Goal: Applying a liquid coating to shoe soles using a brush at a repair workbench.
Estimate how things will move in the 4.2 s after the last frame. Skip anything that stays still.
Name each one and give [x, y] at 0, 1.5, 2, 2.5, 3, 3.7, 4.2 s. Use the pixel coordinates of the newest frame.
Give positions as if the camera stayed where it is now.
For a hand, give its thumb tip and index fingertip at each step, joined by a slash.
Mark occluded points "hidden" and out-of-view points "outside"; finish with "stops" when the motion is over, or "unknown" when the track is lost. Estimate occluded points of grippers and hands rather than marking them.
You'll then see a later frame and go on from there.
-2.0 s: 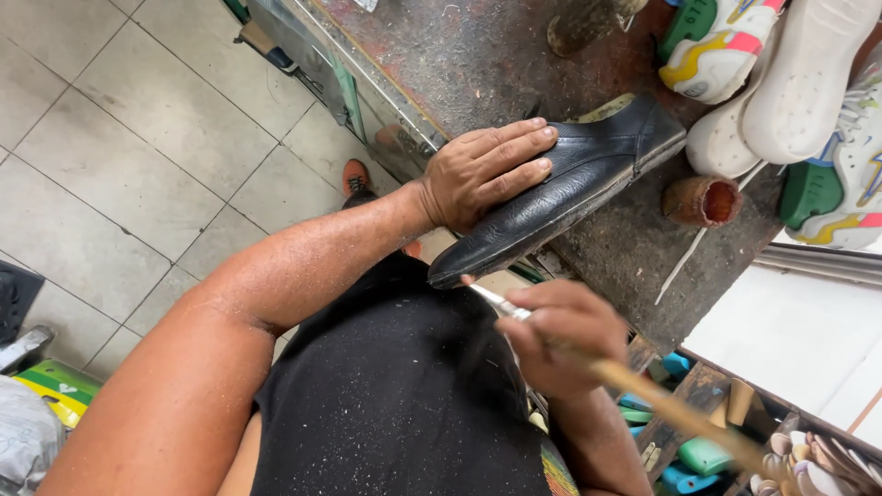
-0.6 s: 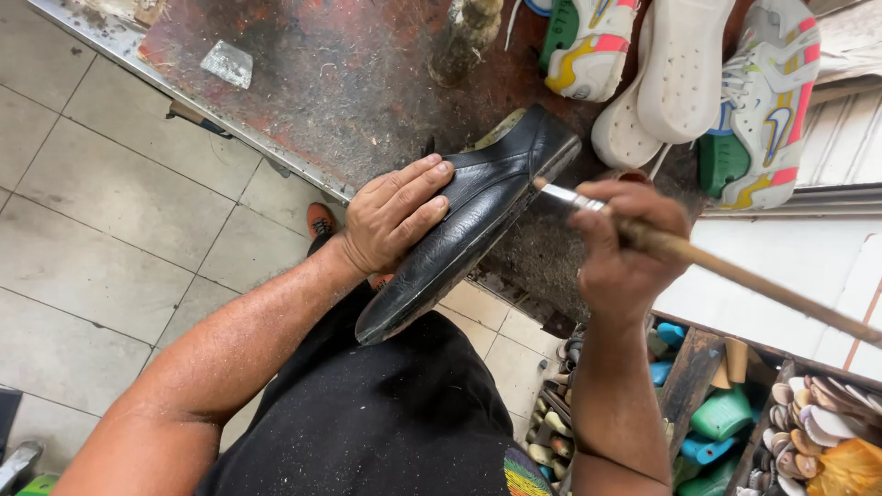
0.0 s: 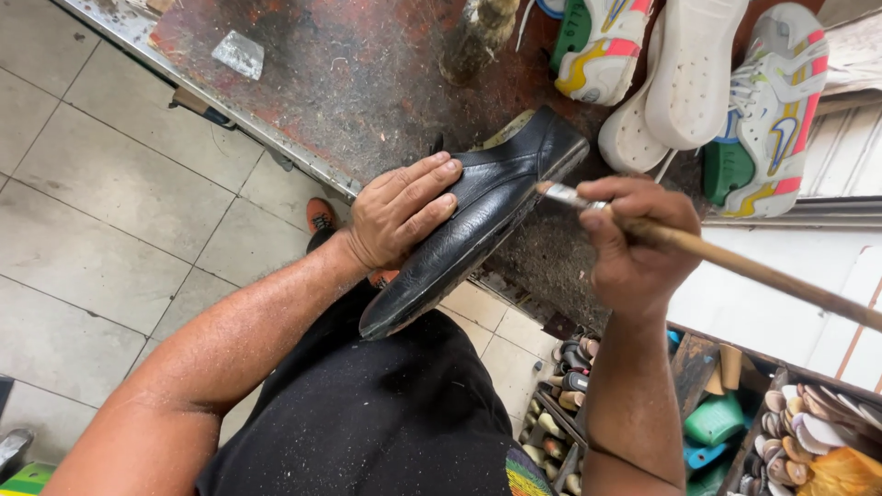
long wooden-handled brush: [717, 256] [765, 212] [789, 171] [751, 300] [719, 295] [591, 341] [826, 371]
right hand: [587, 209]/[611, 214] [634, 152]/[660, 162] [634, 145]/[654, 146] [609, 189]/[615, 201] [575, 215]/[595, 227] [518, 322]/[528, 315] [720, 277]/[746, 286]

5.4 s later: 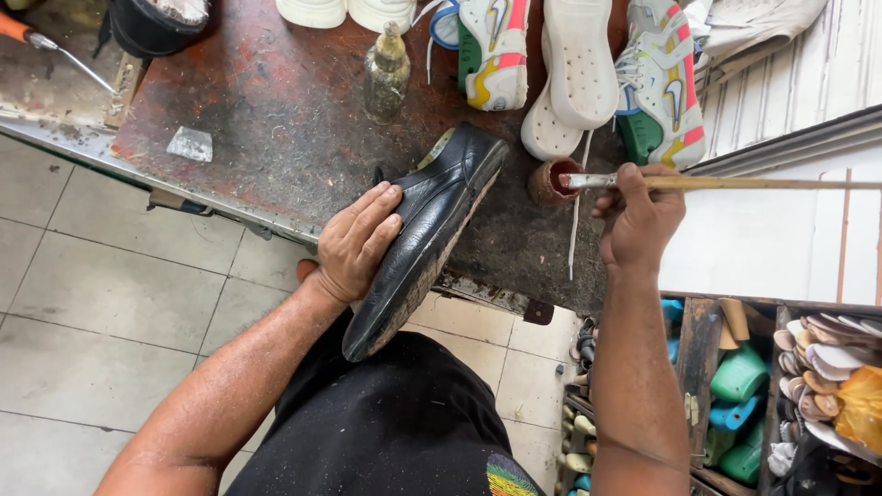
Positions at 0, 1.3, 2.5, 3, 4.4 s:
black leather shoe: [426, 237] [447, 253] [444, 269] [480, 250] [497, 260]
long wooden-handled brush: [724, 183] [652, 333] [701, 365] [741, 471] outside
left hand: [391, 239]/[403, 215] [460, 292]/[455, 221] [404, 313]/[473, 219] [461, 299]/[521, 182] [507, 308]/[527, 199]
right hand: [630, 166]/[638, 174] [521, 316]/[548, 311] [564, 302]/[604, 299] [559, 394]/[607, 395] [584, 397]/[650, 405]

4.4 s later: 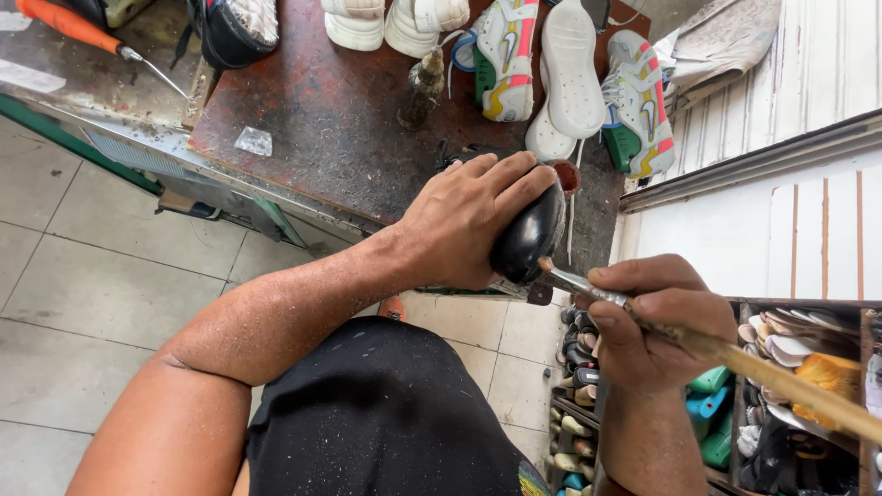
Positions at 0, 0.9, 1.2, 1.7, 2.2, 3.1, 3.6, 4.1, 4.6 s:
black leather shoe: [528, 225] [524, 232] [527, 230] [533, 227] [529, 227] [526, 237] [525, 237] [516, 241] [510, 241]
long wooden-handled brush: [730, 355] [735, 258] [737, 297] [727, 376] [733, 370] [740, 359] [727, 376] [733, 315] [730, 267]
left hand: [533, 264]/[553, 176] [504, 266]/[551, 182] [515, 270]/[552, 181] [506, 261]/[557, 180] [504, 263]/[552, 184] [517, 275]/[554, 189] [516, 283]/[552, 187] [516, 278]/[541, 191] [496, 282]/[533, 198]
right hand: [602, 305]/[647, 304] [625, 231]/[674, 235] [627, 276]/[674, 266] [601, 326]/[630, 319] [602, 321]/[632, 311] [610, 319]/[641, 309] [569, 341]/[600, 326] [592, 304]/[636, 286] [607, 249]/[646, 240]

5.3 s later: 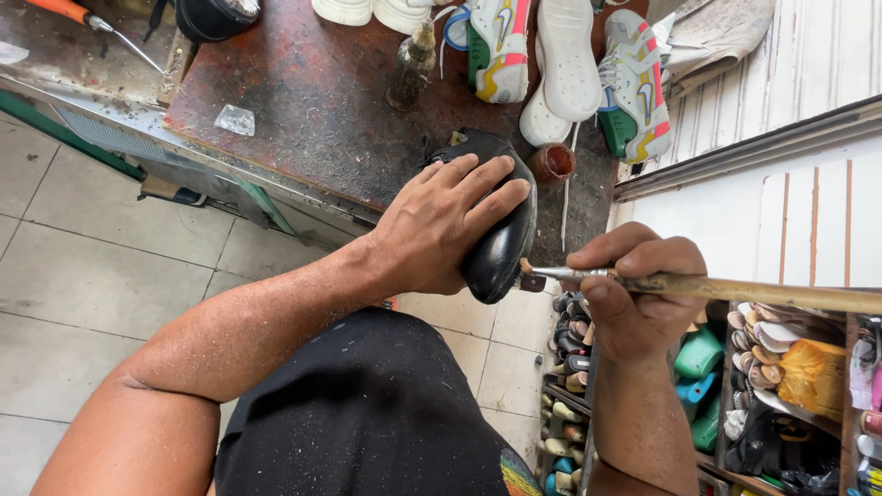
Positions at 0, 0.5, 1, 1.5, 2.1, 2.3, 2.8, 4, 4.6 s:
black leather shoe: [499, 229] [494, 231] [485, 231] [477, 228] [468, 220] [462, 213] [444, 187] [413, 167] [423, 157]
long wooden-handled brush: [717, 289] [714, 230] [700, 242] [675, 258] [655, 255] [650, 255] [651, 251] [657, 253] [659, 254]
left hand: [507, 259]/[523, 186] [463, 264]/[513, 193] [452, 269]/[503, 199] [453, 273]/[491, 202] [460, 256]/[478, 192] [462, 248]/[472, 179] [442, 217]/[440, 143] [429, 222]/[380, 114] [434, 210]/[390, 104]
right hand: [594, 276]/[627, 261] [592, 216]/[626, 207] [576, 213]/[604, 214] [568, 235]/[583, 239] [566, 232]/[577, 239] [568, 232]/[577, 239] [560, 231]/[571, 236] [551, 230]/[566, 234] [550, 231]/[564, 235]

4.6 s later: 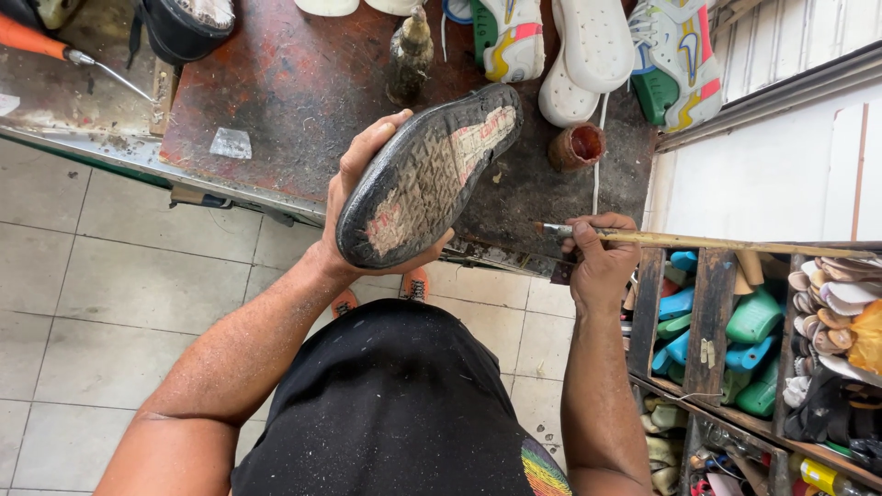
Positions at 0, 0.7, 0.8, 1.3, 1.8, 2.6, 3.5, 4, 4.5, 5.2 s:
black leather shoe: [427, 179] [439, 163] [435, 163] [426, 159] [443, 170] [472, 182] [492, 193] [496, 197] [521, 194] [466, 200]
long wooden-handled brush: [710, 242] [712, 245] [712, 243] [710, 244] [712, 246] [713, 252] [708, 256] [712, 258] [795, 203] [729, 30]
left hand: [447, 231]/[383, 128] [458, 220]/[406, 123] [454, 217]/[400, 124] [437, 215]/[379, 125] [442, 238]/[401, 148] [450, 213]/[441, 173] [470, 228]/[472, 197] [478, 231]/[477, 198] [499, 225]/[495, 188] [507, 248]/[422, 158]
right hand: [581, 221]/[596, 224] [577, 222]/[595, 227] [577, 222]/[595, 226] [575, 221]/[594, 225] [574, 222]/[592, 226] [572, 225]/[589, 229] [573, 225]/[589, 228] [577, 231]/[593, 233] [675, 177]/[688, 177] [588, 135]/[596, 131]

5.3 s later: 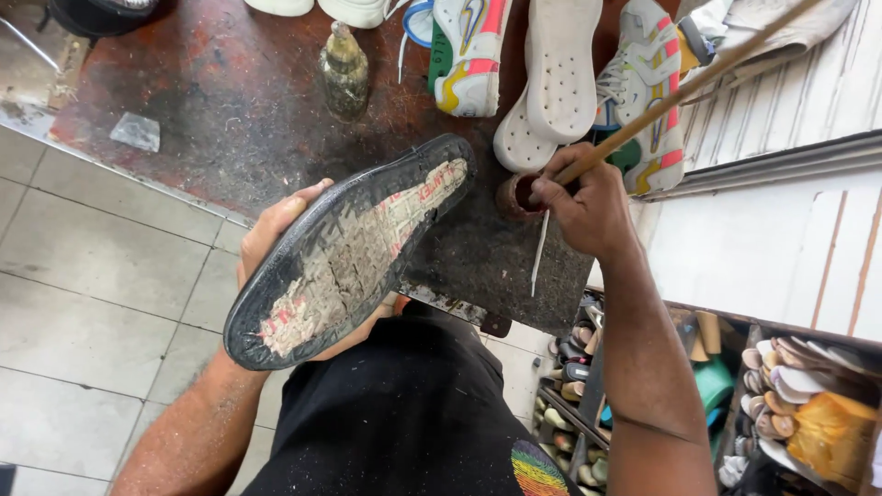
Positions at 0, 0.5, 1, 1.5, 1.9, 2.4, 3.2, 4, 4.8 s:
black leather shoe: [347, 251] [412, 292] [474, 312] [482, 310] [479, 308] [476, 325] [470, 321] [482, 312] [487, 307]
long wooden-handled brush: [675, 98] [701, 152] [720, 346] [728, 400] [704, 345] [685, 263] [680, 217] [700, 336] [698, 287]
left hand: [403, 301]/[302, 196] [440, 354]/[380, 253] [512, 375]/[477, 283] [510, 347]/[486, 284] [503, 361]/[480, 296] [475, 365]/[481, 316] [466, 366]/[475, 317] [511, 352]/[482, 295] [515, 339]/[488, 288]
right hand: [538, 184]/[550, 180] [590, 158]/[602, 165] [624, 355]/[658, 335] [600, 382]/[626, 378] [586, 353]/[613, 341] [566, 272]/[592, 276] [561, 237]/[584, 223] [596, 345]/[627, 327] [595, 306]/[629, 305]

